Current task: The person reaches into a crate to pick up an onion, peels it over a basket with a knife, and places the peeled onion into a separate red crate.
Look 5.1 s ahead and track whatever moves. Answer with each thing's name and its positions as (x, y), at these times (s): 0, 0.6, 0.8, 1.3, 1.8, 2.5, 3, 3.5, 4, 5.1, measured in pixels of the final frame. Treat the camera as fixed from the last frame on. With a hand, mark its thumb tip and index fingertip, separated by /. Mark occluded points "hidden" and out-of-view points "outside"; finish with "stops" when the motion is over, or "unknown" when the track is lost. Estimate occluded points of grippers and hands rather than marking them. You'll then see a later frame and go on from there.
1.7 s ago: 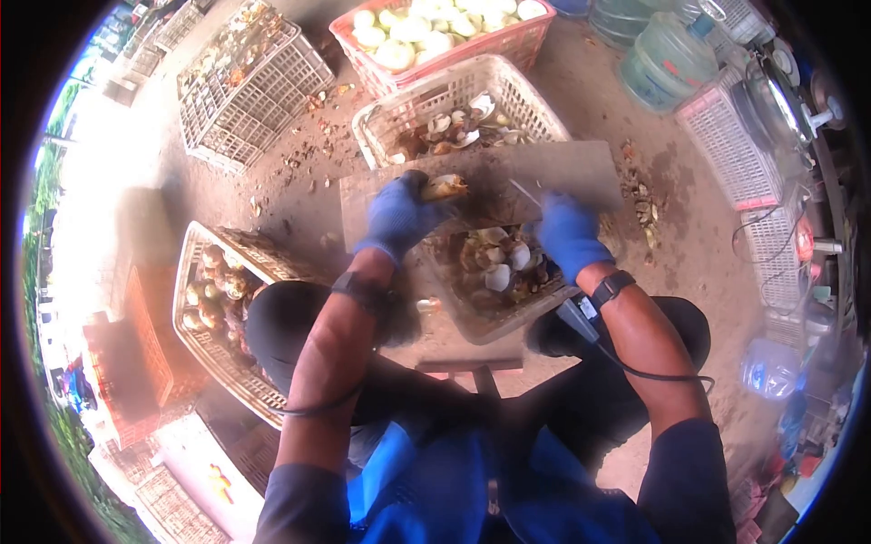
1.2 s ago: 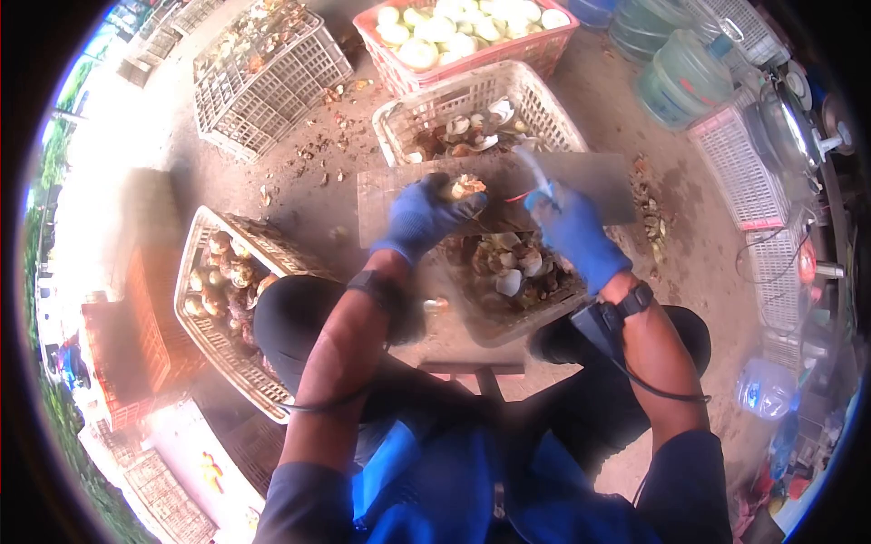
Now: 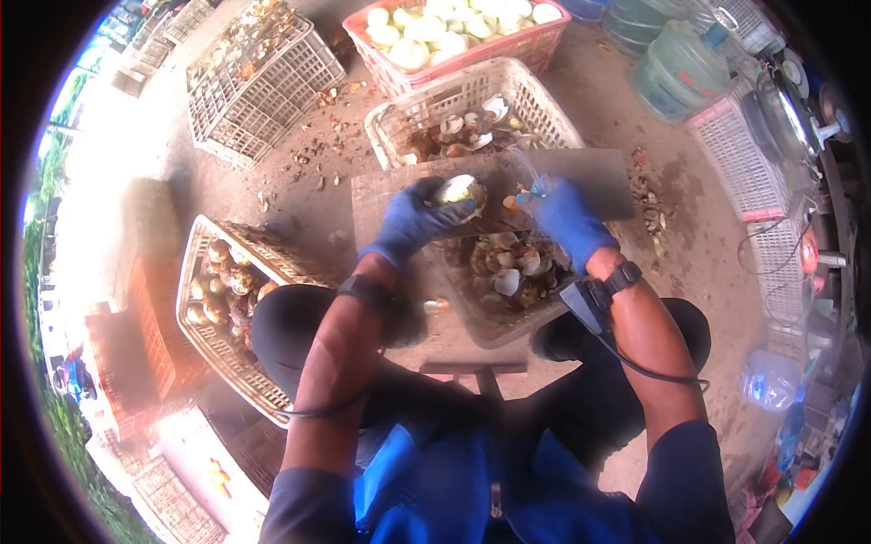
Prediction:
curved peeling knife: (536, 180) (550, 189) (573, 179) (515, 192) (491, 206) (502, 230) (513, 172) (501, 179) (529, 163) (537, 165)
pale onion: (461, 197) (459, 198) (460, 197) (460, 197) (458, 195) (462, 193) (462, 193) (465, 194) (472, 185) (482, 221)
left hand: (470, 209)/(445, 181) (468, 207)/(448, 183) (466, 205)/(448, 182) (470, 206)/(446, 183) (468, 198)/(451, 181) (463, 189)/(454, 185) (460, 189)/(456, 183) (463, 191)/(459, 181) (458, 198)/(475, 157) (468, 247)/(486, 189)
right hand: (521, 199)/(529, 190) (541, 220)/(558, 197) (547, 196)/(565, 187) (520, 211)/(518, 210) (492, 226)/(500, 228) (498, 250)/(498, 255) (494, 197)/(500, 187) (481, 204)/(487, 192) (494, 201)/(509, 168) (521, 179)/(521, 191)

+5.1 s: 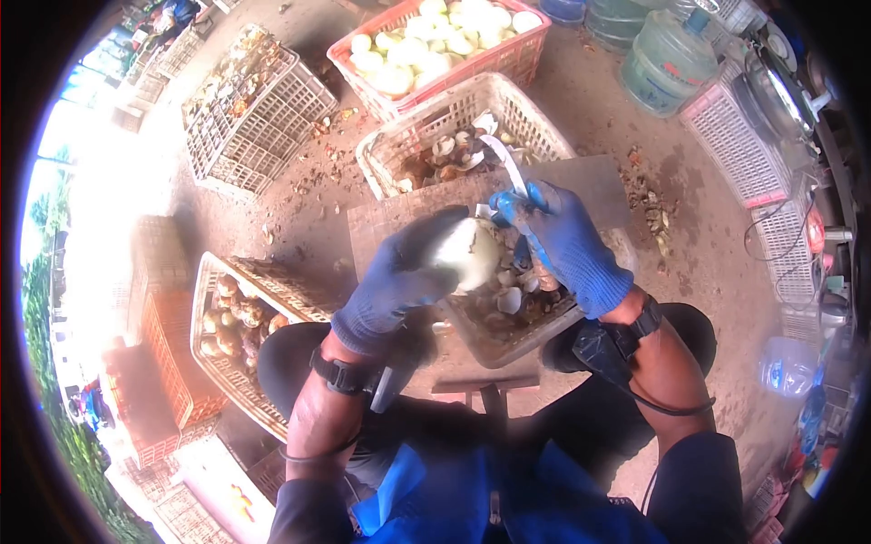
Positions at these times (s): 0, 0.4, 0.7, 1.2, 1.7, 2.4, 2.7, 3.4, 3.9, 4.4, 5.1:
curved peeling knife: (520, 188) (536, 185) (532, 192) (502, 224) (521, 194) (530, 194) (541, 187) (508, 213) (501, 214) (495, 223) (507, 203)
pale onion: (465, 253) (453, 246) (448, 244) (463, 259) (469, 260) (455, 243) (451, 241) (455, 241) (446, 236) (450, 246) (451, 252)
left hand: (451, 282)/(470, 218) (431, 273)/(453, 209) (427, 272)/(447, 207) (448, 282)/(464, 221) (441, 276)/(467, 219) (442, 233)/(457, 207) (420, 231)/(452, 209) (420, 218)/(456, 207) (453, 237)/(441, 204) (469, 263)/(450, 210) (472, 271)/(454, 207)
right hand: (504, 204)/(507, 215) (519, 213)/(535, 209) (511, 224)/(516, 221) (498, 256)/(491, 241) (505, 231)/(497, 231) (507, 220)/(501, 221) (517, 210)/(515, 210) (491, 244)/(484, 237) (478, 253)/(484, 229) (482, 274)/(486, 238) (489, 248)/(487, 229)

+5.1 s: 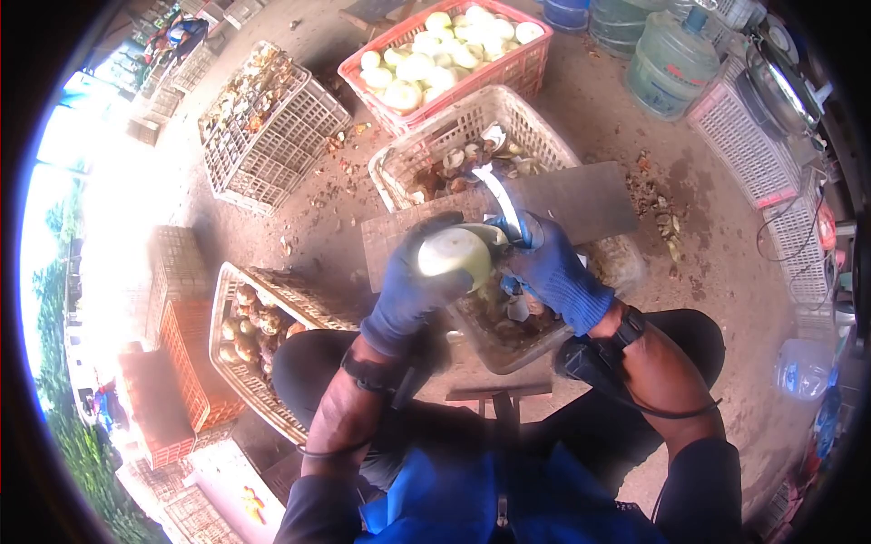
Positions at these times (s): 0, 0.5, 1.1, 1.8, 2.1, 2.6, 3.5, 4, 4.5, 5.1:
curved peeling knife: (508, 212) (511, 208) (495, 221) (520, 209) (488, 222) (505, 209) (454, 228) (507, 203) (498, 235) (478, 194)
pale onion: (453, 260) (458, 245) (456, 242) (418, 235) (439, 237) (445, 243) (414, 213) (397, 216) (373, 141) (386, 36)
left hand: (471, 277)/(457, 217) (475, 254)/(439, 218) (475, 253)/(437, 223) (371, 223)/(415, 209) (422, 220)/(449, 216) (449, 233)/(459, 219) (433, 209)/(430, 191) (365, 197)/(399, 189) (370, 117)/(377, 121) (391, 42)/(382, 35)
right hand: (491, 256)/(490, 237) (495, 246)/(494, 229) (490, 250)/(498, 229) (507, 245)/(521, 228) (470, 260)/(475, 228) (477, 250)/(479, 222) (482, 256)/(482, 238) (511, 231)/(526, 217) (502, 249)/(522, 237) (488, 206)/(500, 202)

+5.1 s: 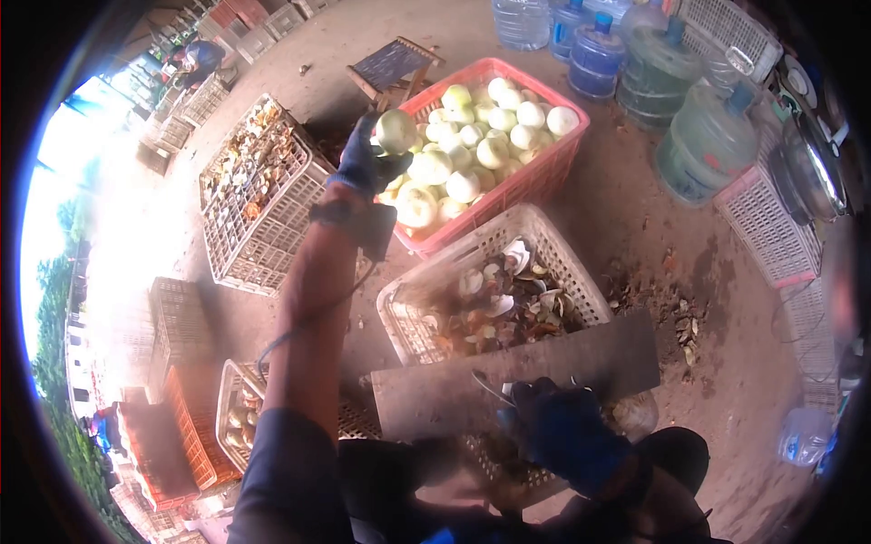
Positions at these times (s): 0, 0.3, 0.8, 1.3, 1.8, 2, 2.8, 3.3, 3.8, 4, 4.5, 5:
curved peeling knife: (501, 396) (500, 390) (499, 409) (525, 463) (514, 461) (491, 471) (484, 476) (452, 492) (521, 446) (499, 464) (480, 466) (483, 465)
pale onion: (395, 132) (404, 152) (404, 152) hidden hidden hidden hidden hidden hidden hidden hidden hidden
brown onion: hidden hidden hidden hidden (316, 507) (318, 500) (288, 502) (250, 503) (412, 440) (433, 414) (443, 416) (455, 410)
left hand: (401, 148)/(390, 131) (362, 163)/(366, 178) (330, 267)/(345, 264) (261, 492)/(268, 477) (307, 510)/(309, 508) (321, 502)/(307, 495) (276, 498)/(288, 488) (204, 492)/(243, 477) (372, 426)/(417, 411) (429, 420)/(446, 408) (457, 432)/(445, 426) (474, 433)/(447, 407)
right hand: (510, 415)/(523, 403) (506, 411)/(523, 400) (504, 431)/(512, 412) (524, 487)/(516, 463) (520, 480)/(528, 467) (502, 490)/(508, 476) (495, 493)/(493, 480) (468, 511)/(457, 496) (525, 470)/(515, 452) (508, 486)/(502, 463) (489, 487)/(488, 468) (491, 487)/(492, 469)

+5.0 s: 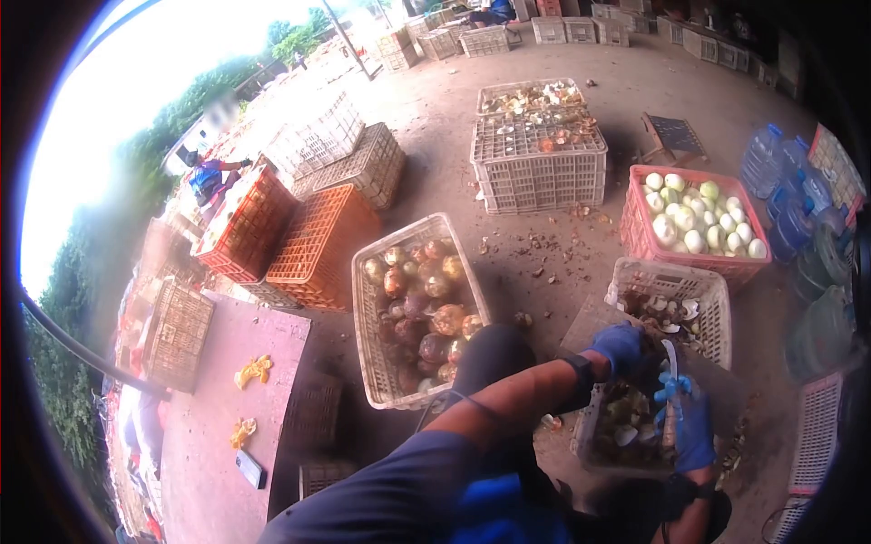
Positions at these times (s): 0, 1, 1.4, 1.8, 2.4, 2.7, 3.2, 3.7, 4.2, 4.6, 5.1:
curved peeling knife: (672, 366) (646, 357) (648, 356) (650, 355) (653, 354) (662, 356) (662, 356) (659, 358) (657, 357) (658, 362) (655, 363)
left hand: (654, 360)/(639, 340) (634, 330)/(627, 328) (637, 332)/(628, 329) (633, 333)/(629, 329) (628, 320)/(626, 322) (635, 325)/(631, 329) (633, 317)/(631, 320) (663, 243)/(665, 248) (677, 277)/(665, 271) (641, 295)/(626, 292) (656, 288)/(646, 270)
right hand: (672, 382)/(666, 379) (634, 372)/(634, 367) (627, 372)/(631, 362) (623, 368)/(627, 365) (636, 364)/(641, 365) (642, 362)/(650, 357) (644, 363)/(651, 357) (641, 365)/(654, 364) stops

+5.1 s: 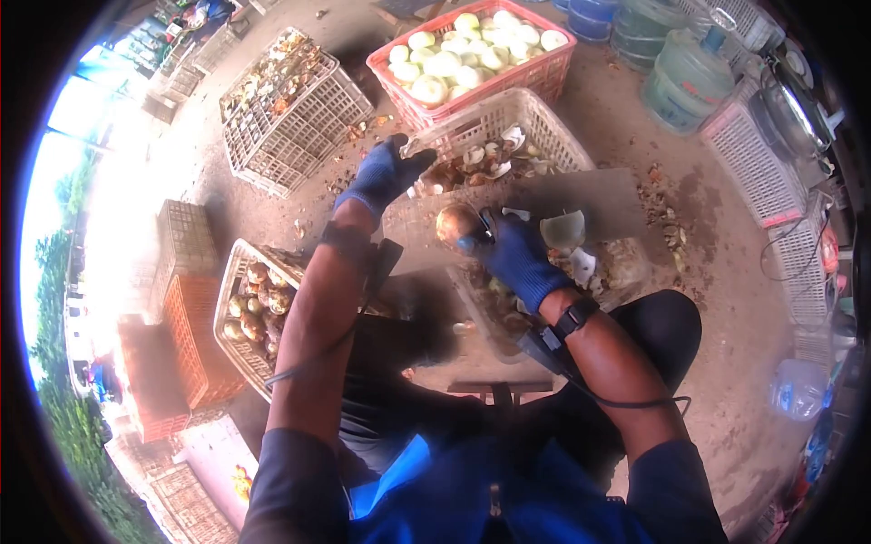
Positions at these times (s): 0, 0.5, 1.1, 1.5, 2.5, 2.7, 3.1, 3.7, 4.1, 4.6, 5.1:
curved peeling knife: (486, 226) (483, 223) (558, 210) (519, 229) (474, 242) (473, 240) (469, 233) (485, 251) (488, 254) (500, 259) (496, 251)
left hand: (425, 157)/(407, 147) (449, 207)/(427, 201) (458, 237)/(445, 205) (482, 268)/(439, 209) (468, 256)/(442, 212) (469, 254)/(445, 209) (476, 246)/(448, 224) (481, 256)/(448, 206) (481, 244)/(464, 231) (476, 250)/(444, 209) (472, 257)/(438, 207)
right hand: (462, 242)/(487, 218) (461, 243)/(484, 228) (554, 222)/(562, 214) (519, 248)/(528, 239) (485, 269)/(491, 256) (487, 264)/(489, 252) (489, 257)/(488, 251) (489, 273)/(500, 265) (491, 266)/(501, 257) (494, 279)/(505, 274) (495, 273)/(500, 281)

